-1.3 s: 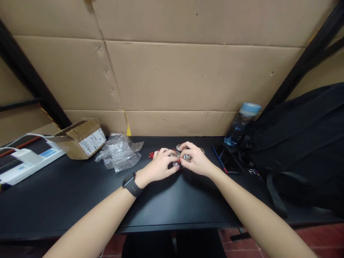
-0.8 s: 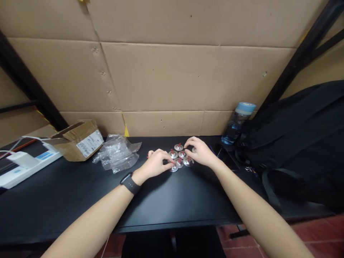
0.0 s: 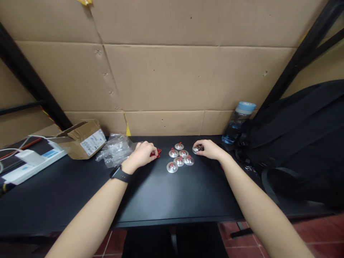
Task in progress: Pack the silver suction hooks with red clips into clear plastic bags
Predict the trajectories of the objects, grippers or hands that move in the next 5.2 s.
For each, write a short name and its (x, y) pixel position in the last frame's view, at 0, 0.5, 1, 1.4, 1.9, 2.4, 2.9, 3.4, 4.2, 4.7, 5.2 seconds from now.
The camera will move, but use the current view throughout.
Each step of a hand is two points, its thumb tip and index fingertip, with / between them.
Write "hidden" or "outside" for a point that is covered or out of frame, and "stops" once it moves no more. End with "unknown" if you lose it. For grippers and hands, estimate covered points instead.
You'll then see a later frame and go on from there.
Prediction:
silver suction hook: (197, 149) (189, 144) (177, 147) (177, 148) (176, 150) stops
small red clip: (157, 153) (163, 151) (170, 148) (172, 150) stops
left hand: (155, 155)/(156, 156) (158, 143)/(158, 144) (170, 147)/(170, 150) (173, 152)/(175, 150) (172, 152)/(173, 153) (171, 152)/(171, 156) (171, 153)/(172, 155) (172, 152)/(173, 154) (171, 153)/(174, 154) (172, 151)/(174, 154) (173, 150)/(173, 152)
right hand: (198, 153)/(194, 149) (190, 150)/(186, 144) (179, 155)/(176, 146) (178, 156)/(176, 145) (175, 158)/(174, 145) (174, 161)/(172, 147) (174, 160)/(172, 146) (174, 160)/(173, 146) (173, 160)/(172, 146) (172, 158)/(173, 148) (175, 152)/(173, 148)

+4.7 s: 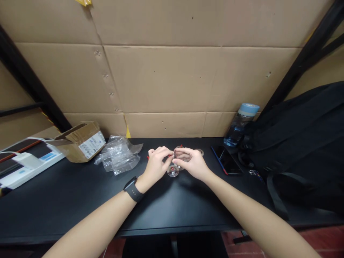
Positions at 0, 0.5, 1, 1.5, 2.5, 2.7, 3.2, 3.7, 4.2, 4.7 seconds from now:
silver suction hook: (175, 154) (175, 154) (174, 154) (174, 154) (174, 155) (176, 156) (192, 147) (189, 150) stops
small red clip: (174, 153) (173, 153) (173, 154) (173, 153) (174, 152) (175, 153) (183, 150) (190, 148) stops
left hand: (173, 155)/(174, 157) (174, 154)/(173, 155) (173, 154)/(174, 157) (172, 154)/(173, 156) (171, 154)/(174, 153) (173, 157)/(176, 152) (161, 152)/(164, 149) (157, 160)/(157, 157) (162, 157)/(162, 154) (163, 157)/(165, 156)
right hand: (173, 162)/(174, 151) (176, 155)/(173, 151) (173, 164)/(174, 150) (173, 164)/(178, 152) (178, 159)/(177, 160) (178, 159)/(178, 161) (195, 143)/(195, 145) (193, 154)/(192, 148) (199, 157)/(197, 149) (202, 153)/(199, 148)

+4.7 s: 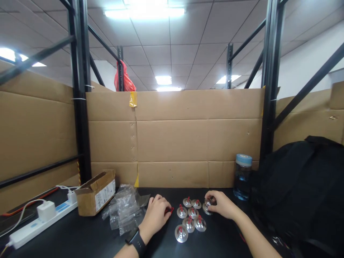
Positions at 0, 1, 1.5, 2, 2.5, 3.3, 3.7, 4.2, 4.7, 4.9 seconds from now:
silver suction hook: (208, 203) (206, 201) (196, 197) (183, 204) (183, 207) stops
small red clip: (171, 209) (171, 211) (172, 198) (181, 206) (180, 208) (180, 206) (180, 208) hidden hidden hidden
left hand: (169, 213)/(171, 212) (168, 212)/(172, 214) (171, 200)/(172, 201) (180, 207)/(183, 207) (182, 210)/(183, 208) (181, 208)/(183, 206) (182, 211)/(183, 207) (180, 209)/(182, 210) stops
right hand: (210, 209)/(206, 203) (206, 207)/(202, 202) (196, 204)/(194, 193) (183, 214)/(183, 198) (183, 217)/(182, 201) (183, 217)/(183, 193) (183, 219)/(182, 194) (183, 221)/(181, 197) stops

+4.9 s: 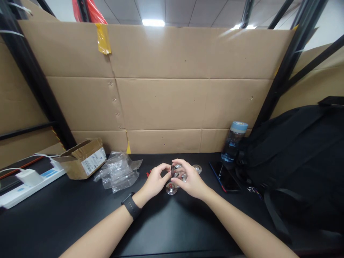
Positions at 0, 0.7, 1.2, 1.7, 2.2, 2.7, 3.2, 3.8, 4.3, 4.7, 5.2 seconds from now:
silver suction hook: (173, 171) (176, 173) (175, 174) (176, 177) (168, 173) (168, 179) stops
small red clip: hidden (174, 172) (174, 171) (176, 175) (165, 170) (168, 177) (168, 177) (168, 177) (168, 177) (168, 177) hidden
clear plastic bag: hidden hidden hidden hidden hidden hidden hidden (121, 163) (143, 163) (162, 163) (170, 170)
left hand: (173, 172)/(174, 172) (174, 173)/(174, 173) (172, 171)/(175, 170) (177, 180)/(180, 176) (167, 171)/(169, 172) (156, 168)/(158, 168) (147, 169)/(151, 166) (127, 165)/(125, 161) unknown
right hand: (174, 180)/(172, 162) (176, 169)/(176, 176) (177, 175)/(178, 179) (179, 173)/(180, 177) (190, 163)/(189, 164) (195, 171)/(192, 165) (195, 171)/(192, 166) (195, 171)/(192, 167) (194, 170)/(191, 166) (192, 169)/(188, 165) (179, 180)/(177, 177)

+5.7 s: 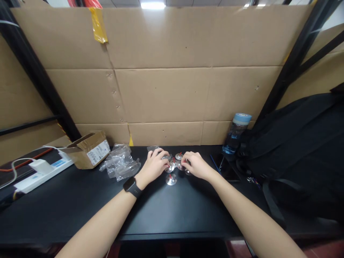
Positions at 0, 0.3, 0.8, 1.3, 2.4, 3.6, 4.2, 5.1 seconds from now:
silver suction hook: (170, 168) (173, 161) (174, 160) (175, 159) (189, 162) (184, 171) (181, 168) (182, 166)
silver suction hook with red clip: (182, 166) (177, 161) (176, 160) (176, 159) (191, 162) (186, 172) (183, 169) (184, 167)
clear plastic bag: (169, 158) hidden hidden hidden (172, 163) (171, 163) (172, 164) (174, 168)
left hand: (168, 165)/(169, 166) (171, 160)/(171, 161) (171, 158)/(172, 159) (171, 159)/(171, 158) (177, 179)/(178, 181) (174, 185)/(180, 181) (172, 184)/(179, 184) (172, 188)/(176, 184)
right hand: (183, 163)/(183, 166) (177, 160)/(178, 162) (177, 159)/(178, 157) (175, 163)/(174, 152) (187, 168)/(186, 163) (181, 175)/(183, 173) (179, 173)/(180, 167) (180, 172)/(175, 166)

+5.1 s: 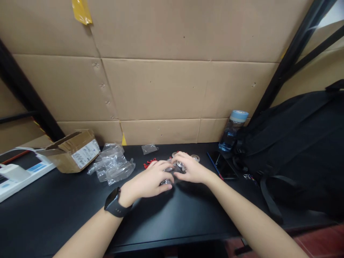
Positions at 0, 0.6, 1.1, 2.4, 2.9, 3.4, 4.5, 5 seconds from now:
silver suction hook: (180, 165) (184, 164) hidden (181, 163) (173, 165) (170, 166) (177, 157) (192, 143)
silver suction hook with red clip: (182, 166) (185, 164) hidden (183, 163) (176, 165) (173, 166) (179, 158) (193, 143)
clear plastic bag: (172, 168) (174, 170) (176, 160) (172, 163) (171, 165) (170, 166) (174, 156) (191, 142)
left hand: (171, 189)/(174, 185) (178, 192)/(173, 175) (169, 160)/(168, 163) (166, 156)/(166, 158) (167, 159)/(168, 160) (164, 155)/(164, 153) (125, 159)/(124, 144) (148, 157)/(150, 154)
right hand: (178, 171)/(173, 166) (178, 167)/(178, 169) (181, 154)/(183, 153) (173, 168)/(172, 160) (170, 171)/(168, 167) (171, 169)/(170, 168) (177, 160)/(175, 159) (195, 144)/(191, 144)

